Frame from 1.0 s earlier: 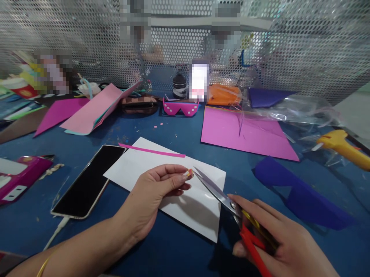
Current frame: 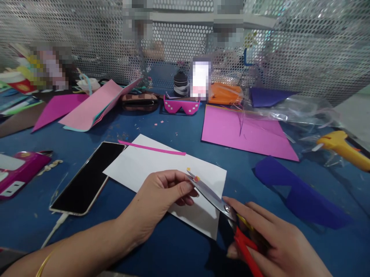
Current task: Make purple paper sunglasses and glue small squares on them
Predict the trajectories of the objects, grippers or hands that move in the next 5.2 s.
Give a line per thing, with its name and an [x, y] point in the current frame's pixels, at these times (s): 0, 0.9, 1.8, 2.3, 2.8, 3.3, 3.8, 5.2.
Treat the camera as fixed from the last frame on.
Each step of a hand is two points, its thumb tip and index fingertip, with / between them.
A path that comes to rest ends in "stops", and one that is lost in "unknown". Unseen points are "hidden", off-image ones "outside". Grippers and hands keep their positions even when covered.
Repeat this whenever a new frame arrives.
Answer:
red and yellow scissors: [234, 215] [236, 218] [246, 214] [250, 208] [250, 207] [245, 211] [243, 211] [233, 215]
tiny paper strip: [194, 180] [195, 182] [190, 180] [183, 166] [186, 168] [187, 170] [189, 172] [193, 180]
left hand: [197, 182]/[198, 186] [198, 186]/[199, 190] [194, 176]/[191, 184] [187, 166]/[184, 167] [187, 167]/[184, 170] [191, 169]/[186, 173] [192, 171]/[190, 175] [196, 180]/[197, 184]
right hand: [243, 235]/[222, 201] [245, 238]/[222, 202] [242, 233]/[230, 195] [242, 228]/[236, 190] [243, 228]/[237, 190] [239, 232]/[233, 193] [239, 235]/[231, 193] [239, 235]/[222, 199]

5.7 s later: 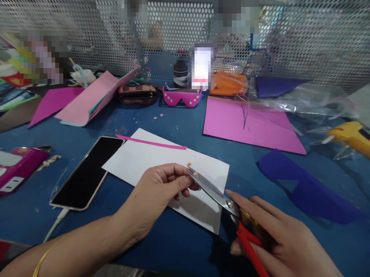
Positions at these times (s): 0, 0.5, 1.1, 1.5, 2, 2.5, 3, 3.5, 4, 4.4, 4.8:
red and yellow scissors: [236, 211] [237, 211] [237, 211] [247, 207] [242, 206] [237, 209] stops
tiny paper strip: [194, 175] [194, 176] [192, 178] [188, 165] [190, 167] [193, 173] [194, 174] [195, 175] stops
left hand: [197, 176]/[199, 181] [197, 177]/[198, 182] [197, 178]/[197, 184] [191, 165]/[189, 172] [192, 166]/[192, 167] [194, 171]/[195, 171] [194, 175]/[197, 178] [197, 176]/[196, 180] stops
right hand: [243, 234]/[223, 194] [246, 231]/[225, 194] [243, 226]/[225, 195] [240, 228]/[235, 191] [240, 225]/[231, 190] [248, 225]/[225, 193] [244, 226]/[225, 194] [245, 227]/[225, 194] [235, 237]/[226, 194] [245, 232]/[225, 195] [245, 232]/[224, 195]

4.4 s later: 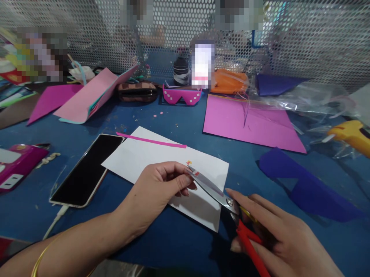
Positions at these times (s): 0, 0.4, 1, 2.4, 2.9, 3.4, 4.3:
red and yellow scissors: [236, 209] [236, 209] [236, 208] [343, 165] [308, 158] [338, 170] [338, 170]
white paper sheet: [170, 172] [170, 172] [170, 172] [170, 172] [170, 172] [169, 173] [164, 165]
purple paper sunglasses: [304, 182] [304, 182] [304, 182] [304, 182] [304, 182] [304, 182] [288, 171]
left hand: [196, 176]/[197, 180] [196, 175]/[197, 180] [196, 176]/[197, 183] [154, 158]/[156, 160] [149, 160]/[156, 162] [186, 209]/[185, 159] [171, 194]/[178, 172]
right hand: [244, 230]/[224, 193] [244, 229]/[224, 193] [241, 226]/[222, 192] [352, 168]/[344, 158] [320, 162]/[321, 156] [369, 224]/outside [335, 197]/[330, 184]

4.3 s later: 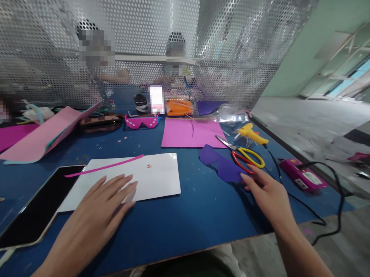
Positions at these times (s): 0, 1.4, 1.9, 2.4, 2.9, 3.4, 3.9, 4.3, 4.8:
purple paper sunglasses: [223, 164] [206, 196] [206, 196] [206, 196] [206, 194] [155, 203] [141, 214] [149, 207] [133, 204]
yellow hot glue gun: [251, 134] [249, 132] [264, 122] [266, 144] [270, 182] [274, 187] [248, 188] [243, 187] [240, 186]
left hand: [133, 204]/[140, 184] [137, 222]/[141, 208] [139, 225]/[143, 208] [161, 206]/[163, 190] [190, 198]/[194, 198] [141, 211]/[142, 213] [102, 193]/[115, 185] [166, 194]/[165, 189] [149, 178]/[150, 182]
right hand: [242, 172]/[245, 166] [252, 139]/[253, 139] [262, 135]/[272, 129] unknown

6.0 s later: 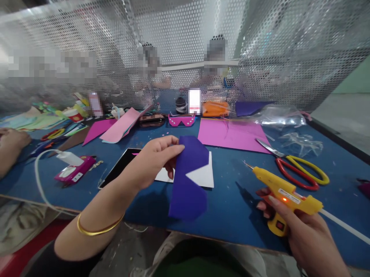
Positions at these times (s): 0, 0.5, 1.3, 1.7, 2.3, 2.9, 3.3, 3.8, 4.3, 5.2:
purple paper sunglasses: [187, 175] [180, 156] [200, 162] [204, 186] [201, 193] [204, 189] [205, 187] [210, 193] [183, 184] [178, 185]
yellow hot glue gun: [284, 195] [285, 195] [262, 177] [252, 175] [257, 181] [257, 181] [257, 181] [257, 181] [256, 177] [238, 194]
left hand: [186, 147]/[181, 153] [180, 138]/[178, 140] [192, 165]/[191, 165] [194, 195]/[206, 198] [195, 207]/[203, 212] [198, 215]/[203, 219] [201, 217]/[203, 217] [196, 192]/[198, 191] [182, 178]/[184, 183] [195, 174]/[193, 179]
right hand: [266, 197]/[262, 192] [269, 200]/[264, 193] [257, 186]/[260, 181] [258, 184]/[255, 174] [212, 221]/[210, 221] [212, 219]/[210, 221] [213, 216]/[211, 222] [231, 191]/[233, 198] [271, 190]/[262, 176] [230, 204]/[222, 197]

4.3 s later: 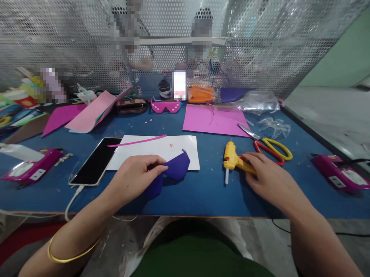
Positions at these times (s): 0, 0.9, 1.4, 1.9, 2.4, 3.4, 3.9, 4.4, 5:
yellow hot glue gun: [236, 159] [221, 175] [211, 181] [209, 181] [210, 181] stops
left hand: [166, 165]/[168, 170] [179, 160]/[178, 165] stops
right hand: [248, 169]/[241, 157] [212, 185]/[206, 179] [203, 185]/[201, 182] [202, 184]/[201, 183] [202, 183]/[202, 184] [201, 184]/[204, 188] stops

